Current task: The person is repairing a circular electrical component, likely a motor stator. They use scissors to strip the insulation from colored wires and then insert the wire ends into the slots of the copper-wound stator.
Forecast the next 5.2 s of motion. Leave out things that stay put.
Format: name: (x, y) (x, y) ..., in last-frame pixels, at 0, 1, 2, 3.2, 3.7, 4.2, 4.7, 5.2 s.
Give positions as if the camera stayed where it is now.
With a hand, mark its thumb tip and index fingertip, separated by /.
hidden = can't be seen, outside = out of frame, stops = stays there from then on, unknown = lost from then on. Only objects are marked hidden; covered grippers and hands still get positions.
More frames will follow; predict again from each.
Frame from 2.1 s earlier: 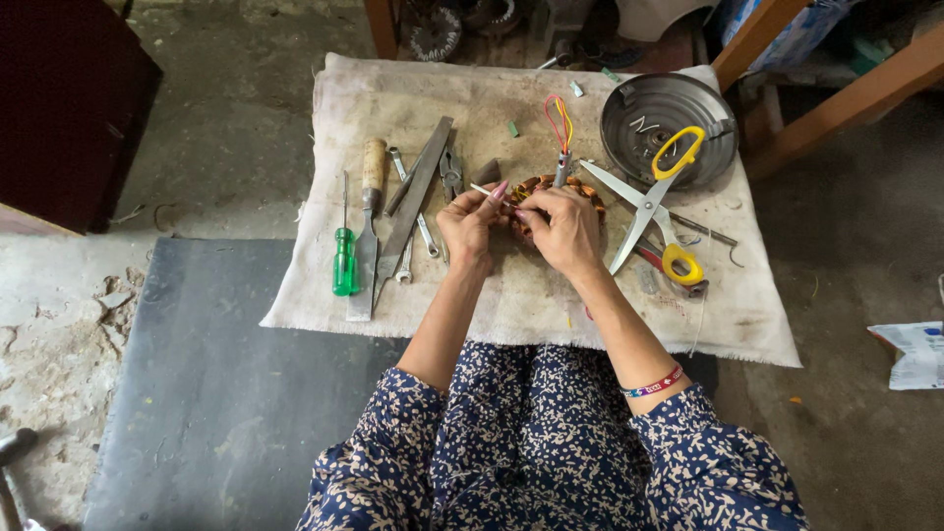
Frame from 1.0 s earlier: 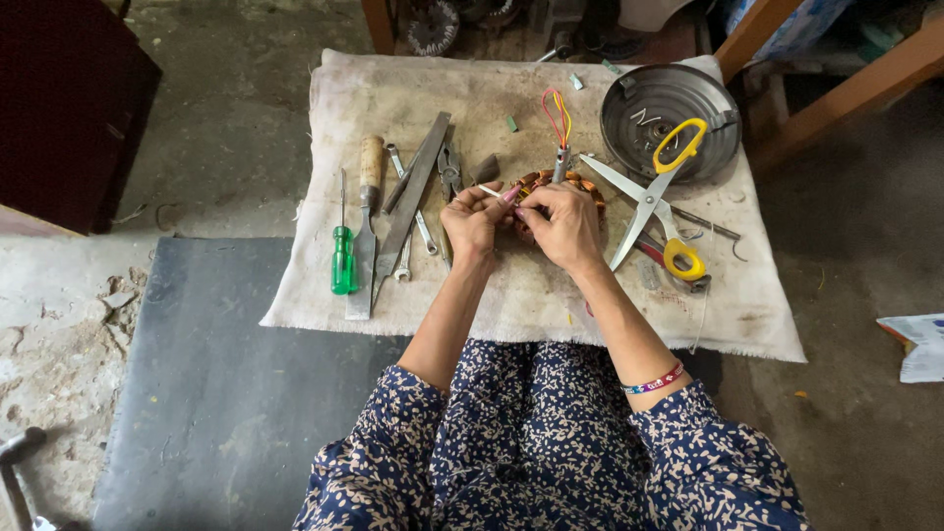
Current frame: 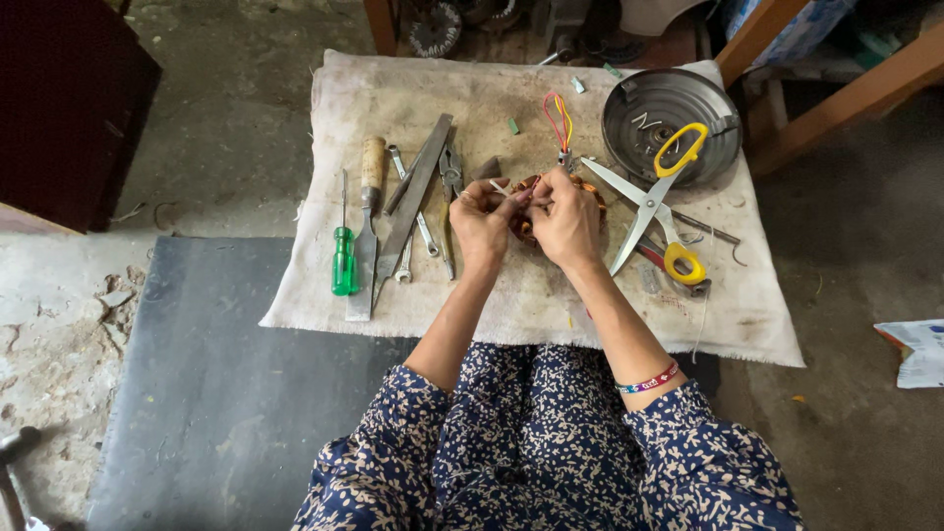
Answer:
left hand: (519, 195)/(509, 182) (529, 196)/(518, 205) (528, 198)/(514, 211) (535, 208)/(522, 214) (536, 211)/(527, 210) (539, 212)/(534, 208) stops
right hand: (533, 206)/(541, 193) (547, 204)/(550, 193) (546, 204)/(550, 191) (542, 203)/(548, 191) (536, 202)/(543, 203) (551, 209)/(555, 204) (557, 206)/(566, 200) (559, 212)/(569, 206)

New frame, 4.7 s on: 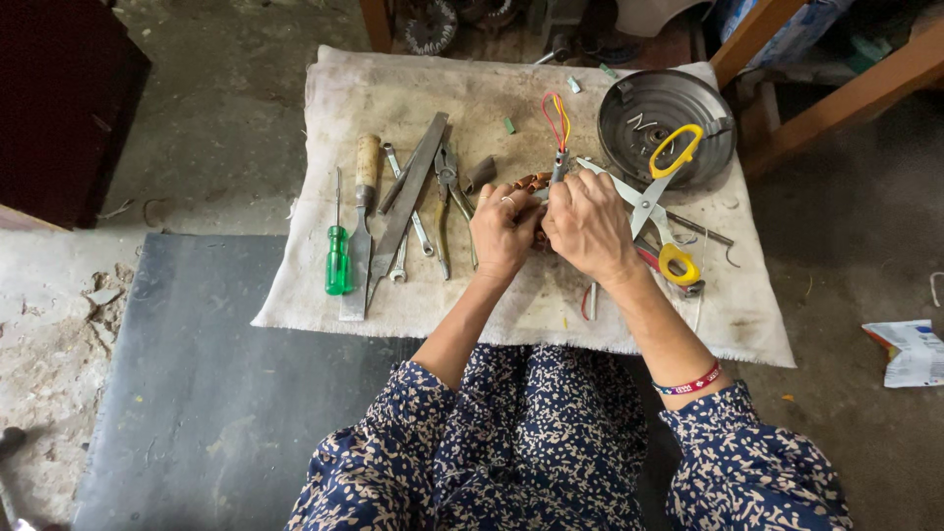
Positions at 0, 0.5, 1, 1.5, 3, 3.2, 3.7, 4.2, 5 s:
bunch of red and yellow lead wires: (558, 122) (558, 121) (556, 125) (558, 122) (559, 121) (561, 121) (557, 122) (553, 125) (581, 127)
left hand: (541, 210)/(535, 203) (541, 211)/(535, 206) (548, 211)/(532, 210) (536, 208)/(530, 203) (543, 209)/(533, 203) (539, 208)/(531, 205) (521, 216)/(519, 205) (515, 207)/(515, 213) (504, 214)/(501, 222)
right hand: (553, 206)/(561, 200) (554, 212)/(564, 206) (577, 180)/(581, 180) (548, 200)/(548, 194) (559, 198)/(564, 191) (547, 207)/(554, 200) (530, 215)/(534, 210) (544, 156)/(558, 155) (565, 157)/(578, 147)

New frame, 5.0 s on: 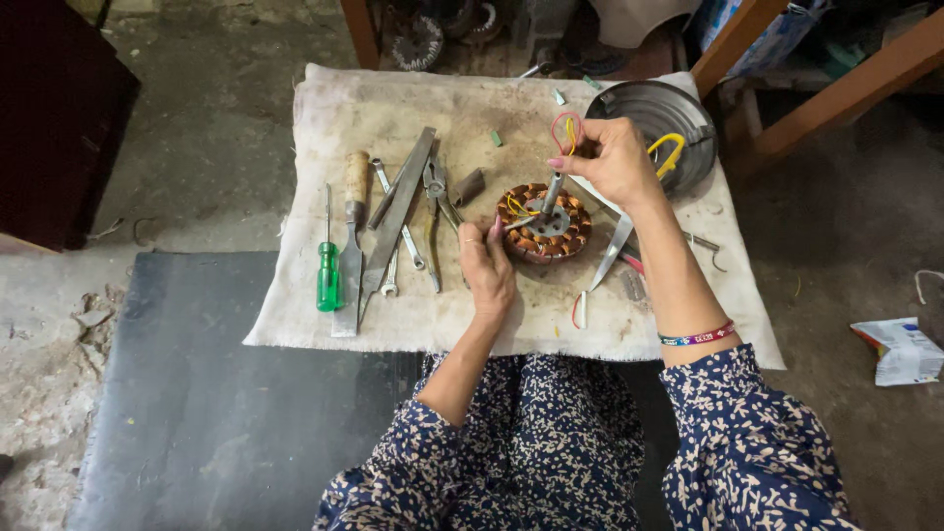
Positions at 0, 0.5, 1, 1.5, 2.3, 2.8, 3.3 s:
left hand: (495, 224)/(492, 233) (496, 225)/(496, 232) (496, 226)/(494, 232) (494, 223)/(495, 230) (501, 218)/(499, 216) (512, 230)/(511, 220) (536, 242)/(536, 229)
right hand: (553, 167)/(565, 157) (545, 163)/(556, 158) (550, 155)/(565, 150) (517, 231)/(521, 224) (516, 229)/(519, 226) (533, 231)/(540, 227) (539, 240)/(545, 236)

